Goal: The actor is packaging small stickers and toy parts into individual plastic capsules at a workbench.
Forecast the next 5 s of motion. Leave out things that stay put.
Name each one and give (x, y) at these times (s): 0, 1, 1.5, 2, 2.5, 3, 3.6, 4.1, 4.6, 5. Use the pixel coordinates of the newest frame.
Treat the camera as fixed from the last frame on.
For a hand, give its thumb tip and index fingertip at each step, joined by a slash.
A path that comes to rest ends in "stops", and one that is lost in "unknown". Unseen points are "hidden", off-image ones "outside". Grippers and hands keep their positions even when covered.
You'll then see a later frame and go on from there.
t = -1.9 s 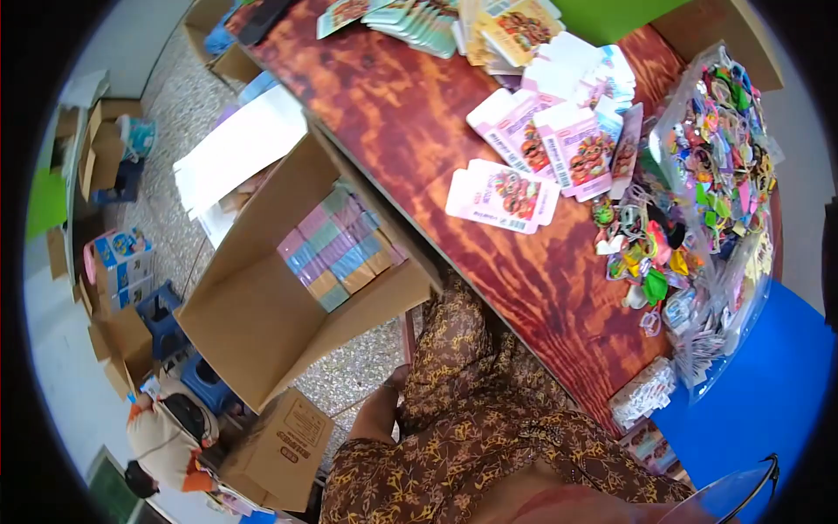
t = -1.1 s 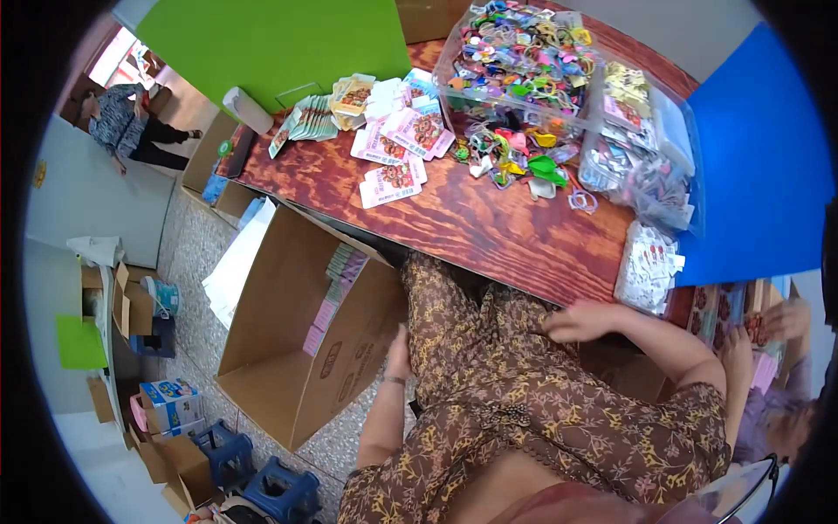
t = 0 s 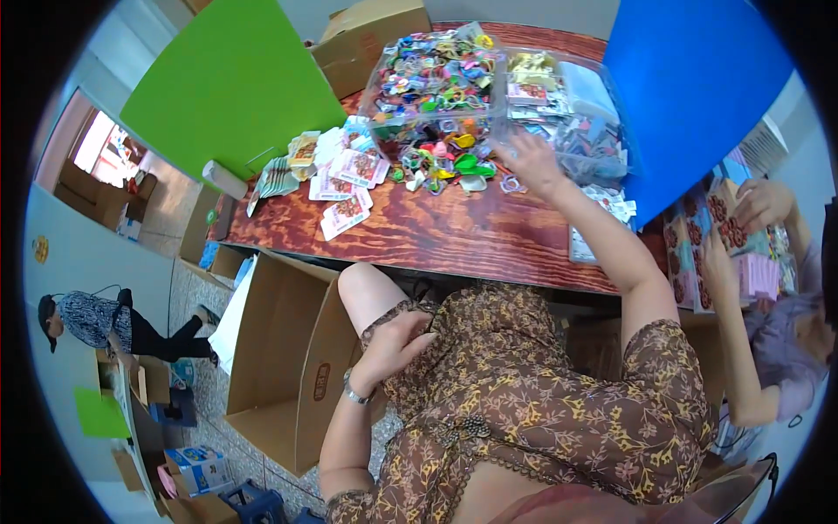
bunch of green, yellow and pink balloons: (473, 164) (473, 164) (467, 180) (468, 162) (464, 210) (479, 233) (443, 186) (461, 170) (464, 188) (437, 128)
left hand: (430, 335)/(424, 318) (456, 259)/(450, 244) (453, 205)/(451, 181) (432, 217)/(424, 193) (458, 212)/(459, 195) (446, 226)/(447, 213) (432, 202)/(431, 186) (435, 176)/(436, 167) (444, 159)/(443, 159) (416, 132)/(420, 126)
right hand: (515, 160)/(494, 146) (535, 158)/(517, 137) (484, 191)/(475, 183) (483, 180)/(483, 176) (484, 229)/(482, 217) (491, 234)/(487, 221) (449, 184)/(454, 166) (473, 173)/(477, 167) (479, 193)/(475, 179) (456, 126)/(449, 115)

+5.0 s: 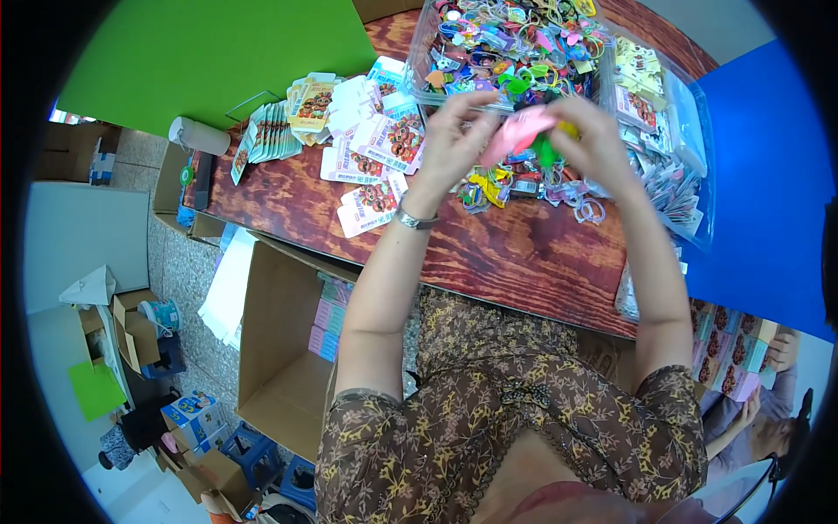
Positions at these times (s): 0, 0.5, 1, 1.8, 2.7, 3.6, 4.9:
bunch of green, yellow and pink balloons: (536, 136) (578, 3) outside (584, 19) stops
small blue toy packet: hidden hidden (503, 149) (482, 148) (502, 103) hidden hidden
left hand: (500, 127)/(503, 116) (513, 164)/(512, 150) (487, 153)/(486, 145) (476, 156)/(471, 147) (402, 186)/(399, 181) (390, 226)/(357, 191) (361, 149)/(355, 140)
right hand: (553, 132)/(546, 115) (592, 3)/outside outside (546, 68)/(536, 41) (513, 104)/(512, 98) (395, 168)/(379, 127) (363, 145)/(393, 118)

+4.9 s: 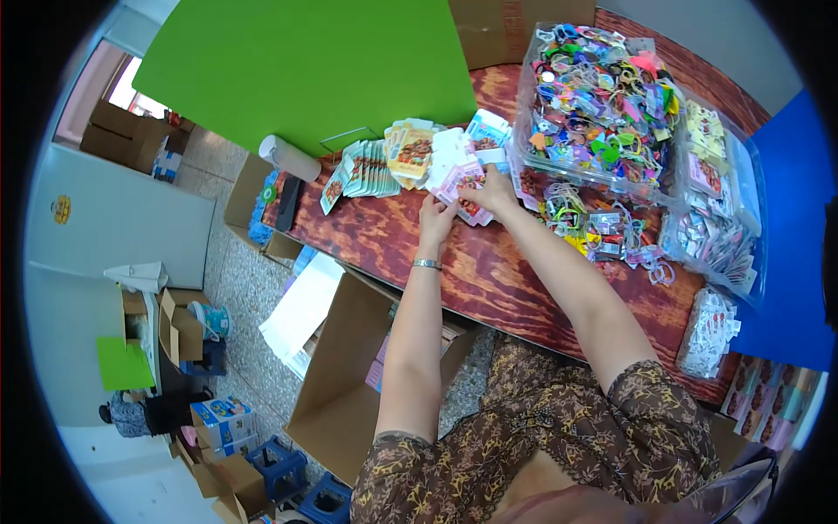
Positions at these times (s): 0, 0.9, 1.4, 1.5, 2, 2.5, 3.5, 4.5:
stack of flat pink cartons: (465, 187) (485, 256) (542, 261) (558, 246) (540, 272) (496, 272) (504, 255) (497, 273)
pink printed carton: hidden hidden hidden hidden (538, 266) (498, 268) (511, 249) (543, 264)
left hand: (455, 198)/(448, 189) (454, 229)/(472, 222) (524, 184)/(508, 181) (512, 189)/(502, 184) (528, 298)/(521, 264) (488, 271)/(484, 261) (523, 267)/(488, 216) (551, 288)/(522, 247)
right hand: (459, 195)/(486, 171) (501, 274)/(492, 244) (546, 274)/(552, 244) (555, 251)/(559, 231) (537, 276)/(554, 232) (582, 265)/(579, 250) (590, 298)/(589, 278) (558, 267)/(561, 260)

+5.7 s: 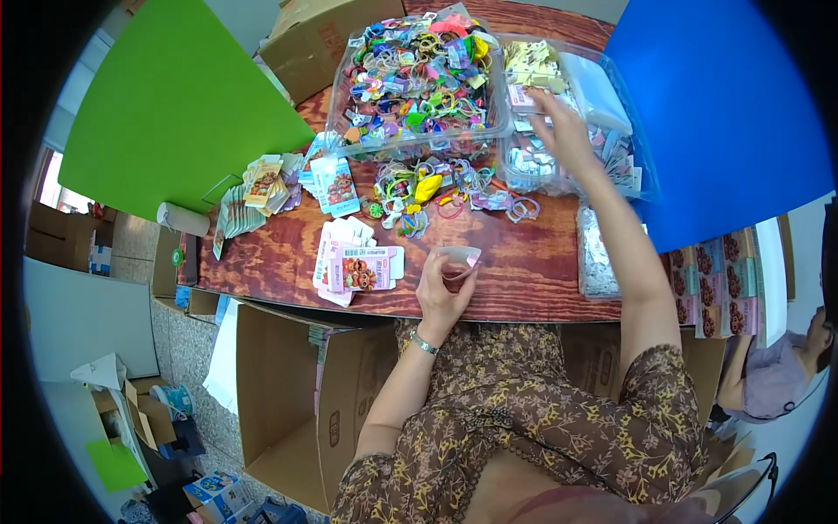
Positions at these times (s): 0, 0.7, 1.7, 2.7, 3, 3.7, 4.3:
pink printed carton: (457, 265) (449, 263) (503, 271) (479, 272) (485, 272) (265, 271) (263, 276)
pink printed carton: (526, 100) (548, 205) (453, 248) (453, 248) (453, 248) (453, 248) (463, 243)
left hand: (472, 272)/(446, 254) (467, 275)/(434, 253) (513, 295)/(480, 241) (494, 290)/(451, 241) (501, 294)/(471, 243) (253, 255)/(246, 250) (480, 277)/(437, 236)
right hand: (531, 130)/(528, 105) (563, 185)/(552, 181) (521, 241)/(497, 260) (503, 290)/(498, 276) (505, 280)/(507, 272) (488, 238)/(488, 220) (471, 263)/(476, 249)

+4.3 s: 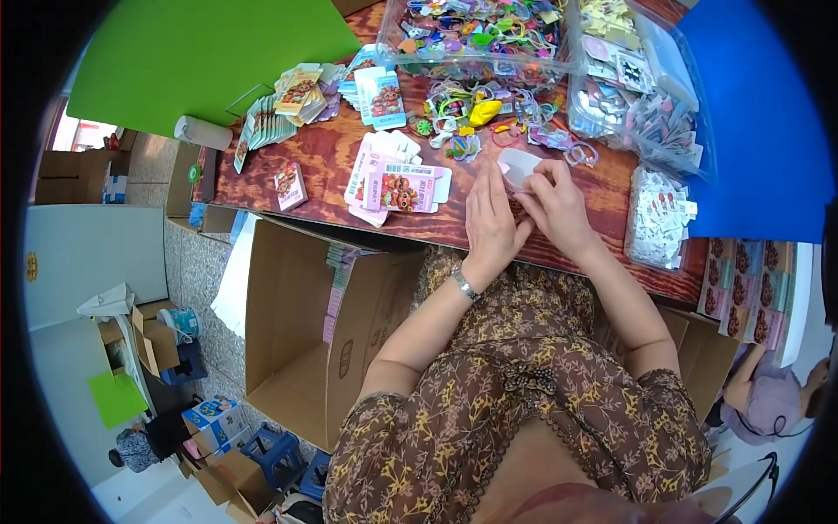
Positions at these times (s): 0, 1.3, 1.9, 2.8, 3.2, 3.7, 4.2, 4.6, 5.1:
pink printed carton: (519, 174) (521, 198) (524, 199) (536, 206) (536, 205) (539, 205) (529, 228) (567, 210) (612, 198)
pink printed carton: (406, 187) (406, 187) (406, 187) (406, 187) (406, 187) (406, 187) (406, 187) (406, 187) (460, 177)
left hand: (528, 215)/(492, 162) (534, 222)/(504, 175) (547, 219)/(514, 175) (546, 218)/(531, 175) (547, 217)/(526, 176) (545, 220)/(530, 175) (533, 203)/(530, 185) (496, 191)/(488, 162) (454, 200)/(444, 160)
right hand: (522, 198)/(530, 184) (540, 202)/(530, 190) (540, 202)/(532, 175) (549, 207)/(542, 196) (555, 209)/(552, 201) (546, 219)/(544, 205) (547, 212)/(543, 196) (581, 183)/(576, 176) (527, 204)/(523, 175)

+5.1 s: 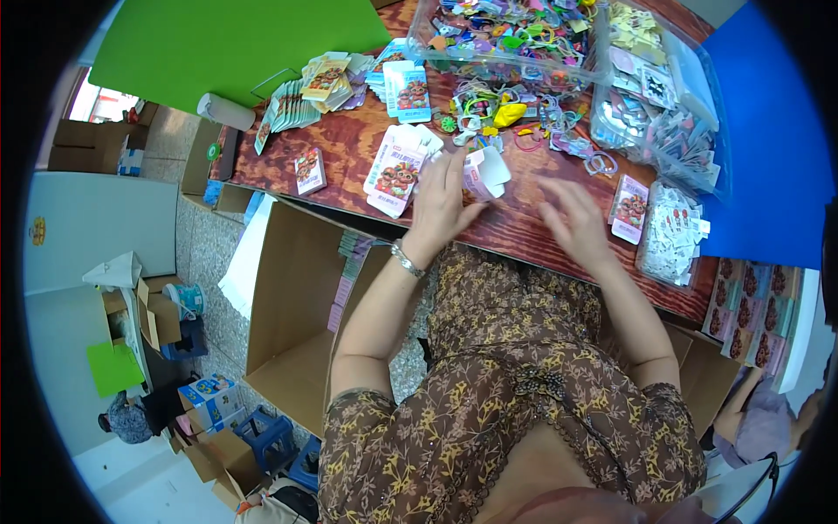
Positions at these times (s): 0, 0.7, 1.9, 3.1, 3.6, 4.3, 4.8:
pink printed carton: (482, 176) (537, 202) (536, 206) (540, 206) (533, 231) (636, 206) (636, 206)
pink printed carton: (395, 177) (395, 177) (395, 177) (395, 177) (395, 177) (406, 157) (502, 180)
left hand: (473, 198)/(467, 157) (546, 223)/(526, 191) (547, 226)/(524, 177) (546, 222)/(527, 173) (534, 204)/(531, 188) (427, 171)/(376, 139) (515, 201)/(480, 164)
right hand: (545, 207)/(544, 179) (564, 200)/(562, 187) (555, 213)/(539, 196) (553, 221)/(550, 206) (561, 212)/(556, 204) (648, 180)/(653, 158) (525, 207)/(525, 181)

